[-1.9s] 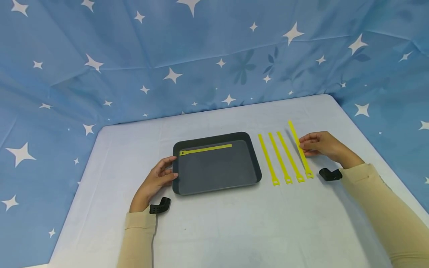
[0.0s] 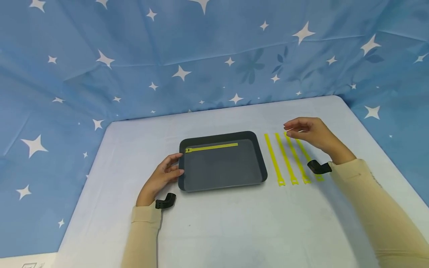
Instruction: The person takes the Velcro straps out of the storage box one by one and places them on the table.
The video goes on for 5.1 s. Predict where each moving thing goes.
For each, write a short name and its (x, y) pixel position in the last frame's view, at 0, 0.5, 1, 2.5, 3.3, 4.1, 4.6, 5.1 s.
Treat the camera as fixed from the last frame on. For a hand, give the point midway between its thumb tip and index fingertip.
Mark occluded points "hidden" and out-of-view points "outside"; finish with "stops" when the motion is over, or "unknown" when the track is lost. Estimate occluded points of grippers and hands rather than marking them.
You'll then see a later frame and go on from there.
yellow Velcro strap: (211, 147) (211, 147) (211, 147) (211, 147) (209, 146) (211, 152) (213, 148) (223, 137)
right hand: (290, 130) (273, 127) (256, 127) (229, 137) (223, 143) (224, 148) (224, 146) (231, 140)

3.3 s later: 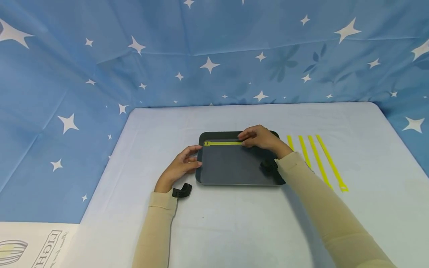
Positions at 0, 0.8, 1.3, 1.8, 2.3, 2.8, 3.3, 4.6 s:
yellow Velcro strap: (230, 143) (230, 149) (234, 145) (246, 134) (256, 134) (263, 145) (280, 144) (324, 146)
right hand: (245, 140) (245, 146) (245, 144) (254, 138) (260, 134) (266, 135) (284, 132) (329, 142)

